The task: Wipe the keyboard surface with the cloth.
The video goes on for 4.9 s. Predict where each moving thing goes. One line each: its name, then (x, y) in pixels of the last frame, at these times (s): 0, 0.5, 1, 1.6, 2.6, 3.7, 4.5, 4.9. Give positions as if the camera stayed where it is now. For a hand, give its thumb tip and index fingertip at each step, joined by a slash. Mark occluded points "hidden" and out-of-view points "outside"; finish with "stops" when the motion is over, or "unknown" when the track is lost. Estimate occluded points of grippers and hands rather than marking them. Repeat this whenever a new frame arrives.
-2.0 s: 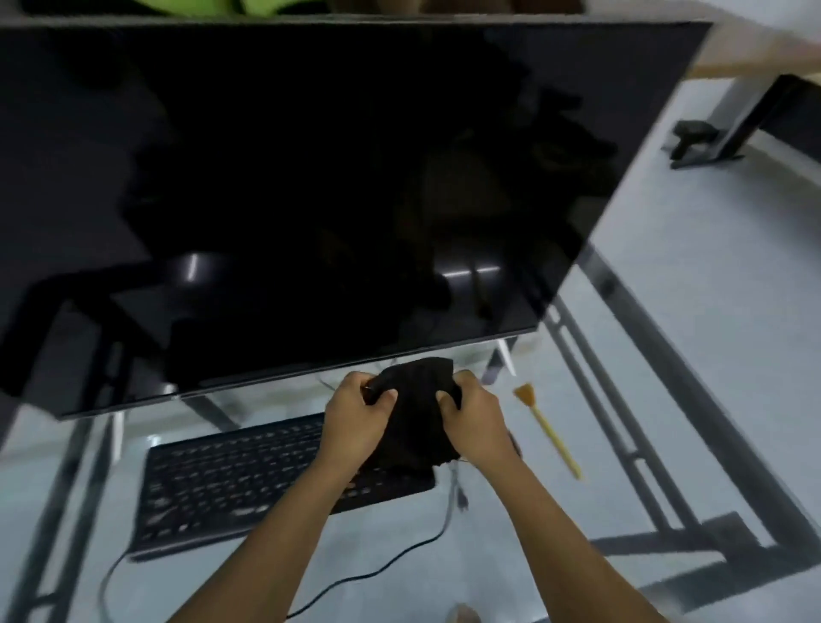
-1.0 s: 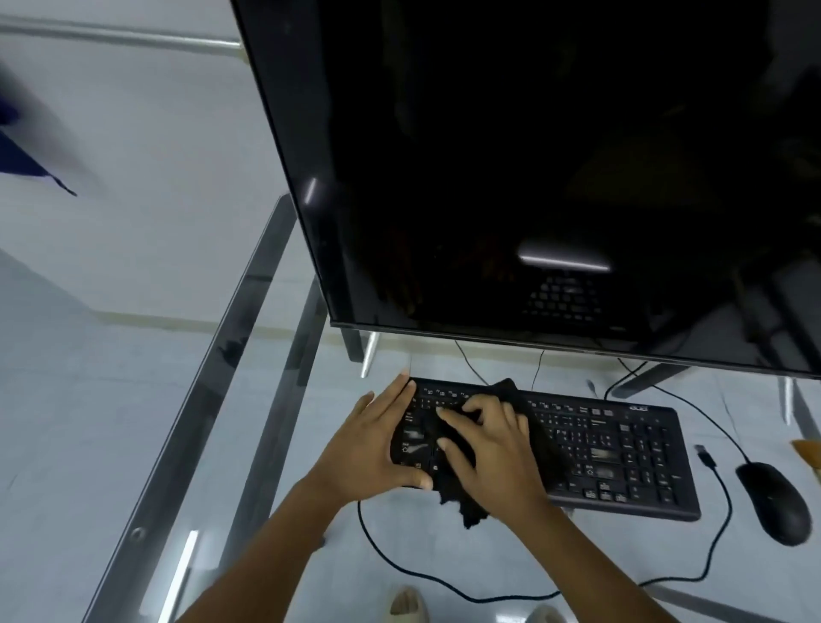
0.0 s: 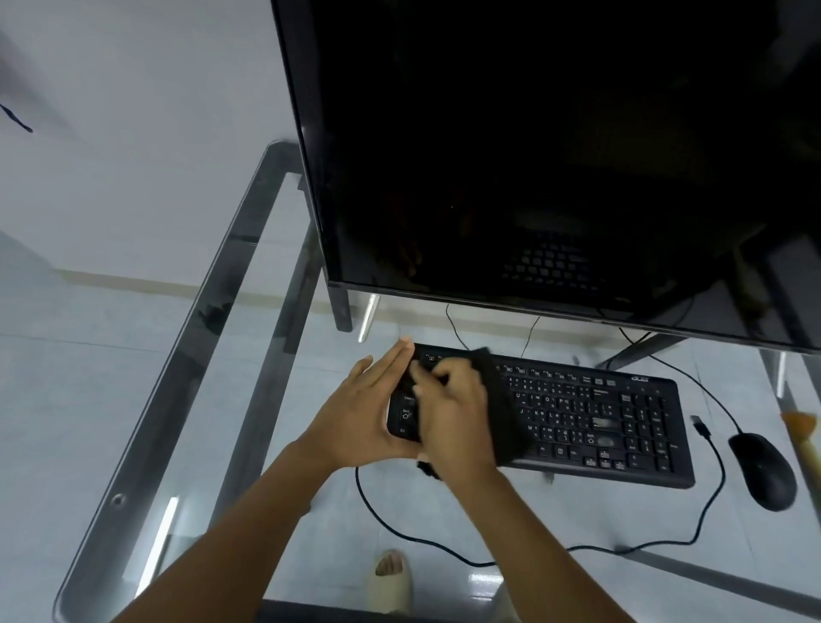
black cleaning cloth: (490, 414) (488, 428) (527, 450) (486, 444) (495, 405) (488, 414) (492, 416) (474, 438)
left hand: (435, 448)/(411, 340) (433, 451)/(407, 335) (435, 457)/(412, 336) (431, 452)/(409, 338) (433, 454)/(407, 335) (399, 400)/(402, 360) stops
right hand: (406, 385)/(414, 385) (408, 428)/(400, 400) (468, 444)/(456, 414) (414, 432)/(404, 420) (427, 356)/(425, 358) (419, 398)/(416, 384) (488, 377)/(472, 346) (474, 402)/(452, 377)

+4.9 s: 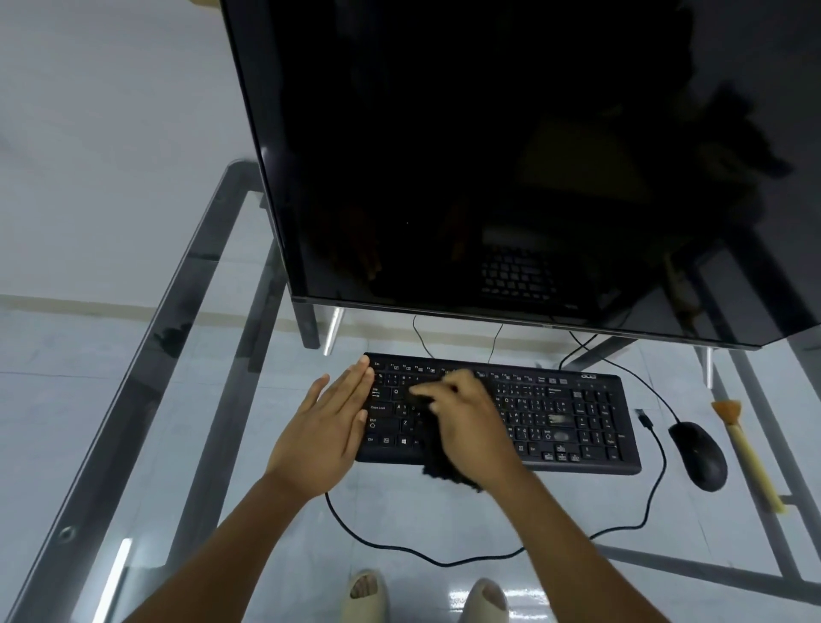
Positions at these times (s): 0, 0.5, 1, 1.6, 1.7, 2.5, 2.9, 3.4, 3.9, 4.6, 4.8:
black cleaning cloth: (439, 443) (463, 470) (474, 435) (469, 450) (506, 447) hidden hidden (617, 462) (604, 436) (587, 449) (584, 471)
left hand: (362, 408)/(368, 369) (363, 407)/(371, 369) (363, 407)/(371, 370) (379, 394)/(374, 365) (422, 390)/(418, 359) (541, 406)/(529, 371) (541, 410)/(529, 372) (537, 411)/(528, 374) (541, 413)/(530, 377) (540, 394)/(521, 356) (544, 394)/(530, 358)
right hand: (438, 408)/(416, 385) (447, 448)/(420, 439) (413, 425)/(396, 397) (459, 405)/(448, 387) (432, 424)/(442, 434) unknown

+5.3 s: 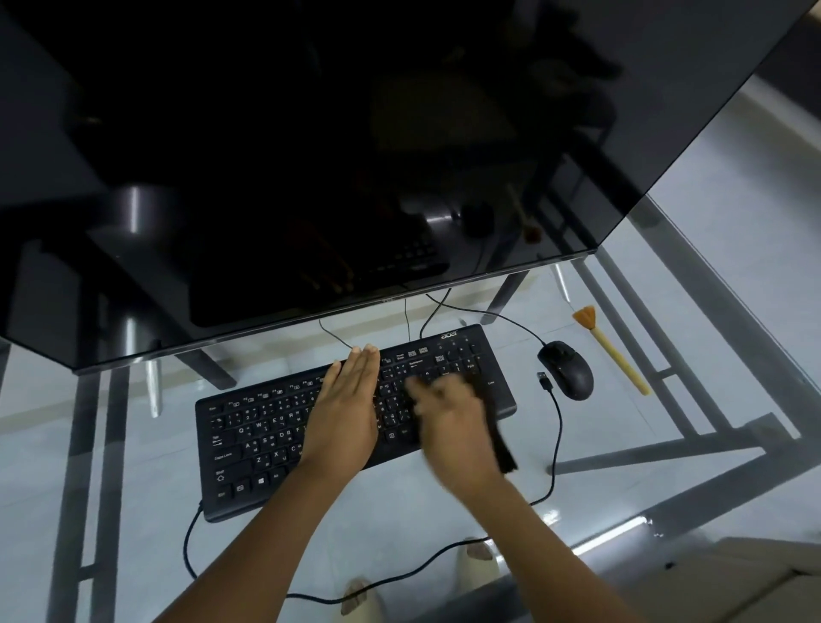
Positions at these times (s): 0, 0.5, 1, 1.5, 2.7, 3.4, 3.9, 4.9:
black cleaning cloth: (489, 424) (474, 401) (477, 384) (483, 432) (467, 396) (425, 405) (309, 453) (319, 492)
left hand: (356, 402)/(372, 349) (361, 407)/(377, 358) (364, 397)/(374, 361) (334, 398)/(328, 364) (317, 421)/(310, 383) (264, 463)/(217, 396) (254, 505)/(194, 393) (232, 519)/(182, 397)
right hand: (425, 411)/(409, 388) (488, 346)/(479, 328) (420, 380)/(412, 365) (433, 406)/(427, 388) (431, 356)/(425, 332) (362, 390)/(352, 368) (268, 415)/(244, 387) (291, 460)/(253, 431)

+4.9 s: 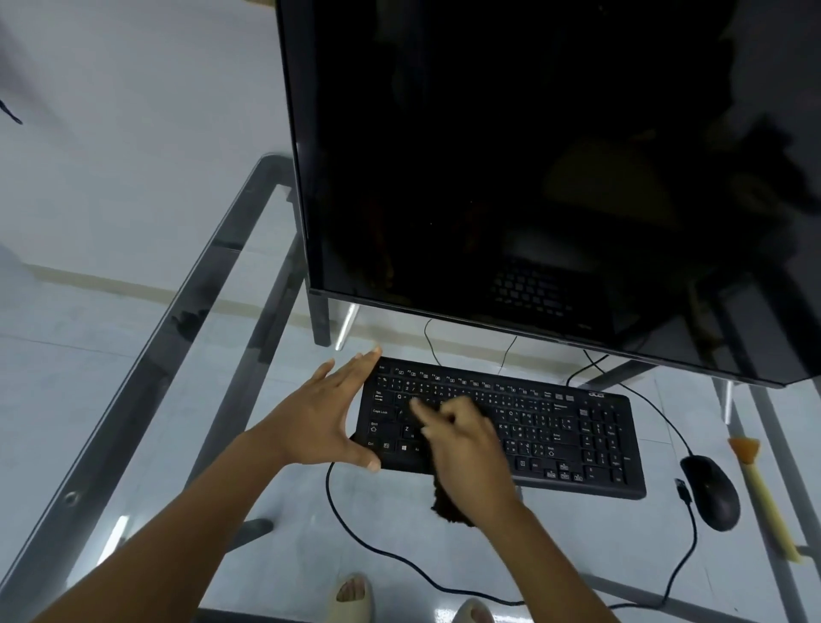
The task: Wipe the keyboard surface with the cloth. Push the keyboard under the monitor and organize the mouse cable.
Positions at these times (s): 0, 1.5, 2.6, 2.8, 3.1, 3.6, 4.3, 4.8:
black cleaning cloth: (452, 482) (445, 462) outside outside outside (811, 516) outside outside
left hand: (387, 467)/(381, 346) (386, 466)/(380, 346) outside outside outside/(819, 449) outside/(811, 448) (480, 418)/(455, 376) (394, 409)/(365, 414)
right hand: (432, 441)/(417, 400) (440, 395)/(442, 358) outside outside outside outside (637, 440)/(641, 415) (618, 443)/(633, 455)

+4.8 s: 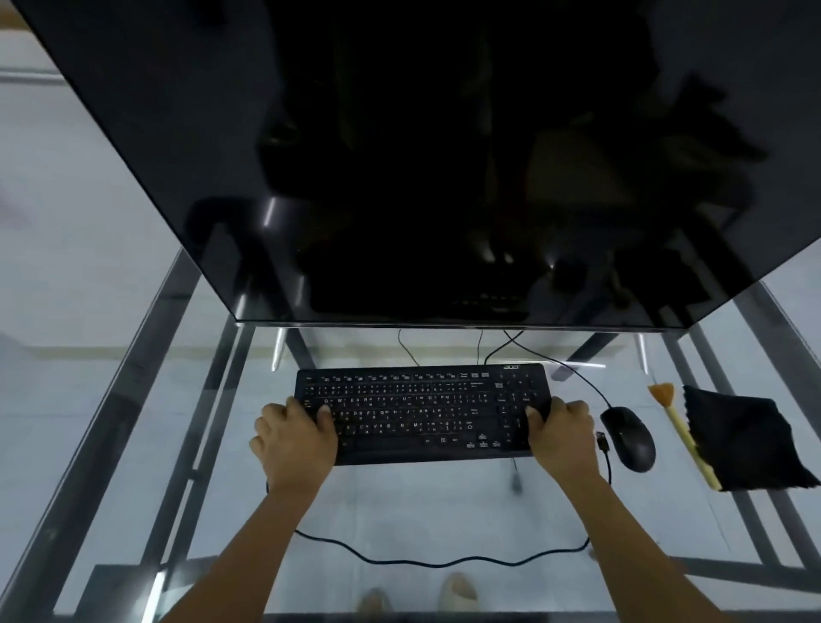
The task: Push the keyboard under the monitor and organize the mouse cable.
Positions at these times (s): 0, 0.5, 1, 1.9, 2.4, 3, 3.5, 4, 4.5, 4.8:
black keyboard: (423, 412) (422, 379) (417, 361) (427, 363) stops
black wired mouse: (629, 438) (629, 438) (629, 438) (609, 404) (596, 348) (603, 351) (603, 359) stops
black USB cable: (446, 565) (446, 565) (446, 565) (446, 565) (446, 565) (446, 565) (452, 563) (435, 491) (639, 347) (543, 115)
left hand: (321, 412)/(298, 421) (308, 375)/(312, 381) (316, 353)/(312, 359) (456, 375)/(430, 351) (455, 377)/(431, 353) (327, 420)/(326, 393) (300, 418)/(285, 432) (361, 296)/(359, 285) (554, 132)/(568, 206) outside
right hand: (533, 408)/(552, 416) (527, 377)/(539, 386) (518, 355)/(527, 361) (603, 403)/(610, 392) (594, 341)/(600, 343) (577, 370)/(587, 360) (379, 372)/(386, 353) (354, 355)/(355, 388) (583, 139)/(552, 191) (547, 169)/(510, 206)

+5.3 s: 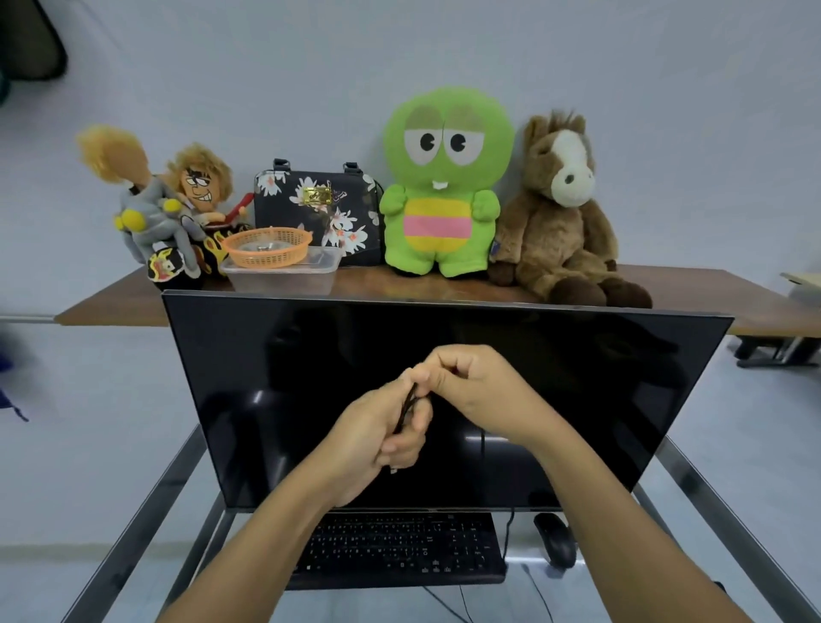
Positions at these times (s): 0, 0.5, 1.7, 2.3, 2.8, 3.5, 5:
black USB cable: (409, 405) (417, 368) (408, 441) (406, 426) (407, 428) (400, 428) (438, 436)
left hand: (415, 368)/(424, 428) (386, 301)/(411, 317) (405, 370)/(446, 468) (409, 360)/(399, 426) (409, 371)/(407, 413) (406, 369)/(390, 420) (412, 423)/(427, 441)
right hand: (409, 366)/(418, 394) (411, 354)/(406, 385) (402, 414)/(411, 412) (417, 404)/(389, 399) (420, 405)/(409, 409) (409, 407)/(401, 431) (461, 434)/(462, 408)

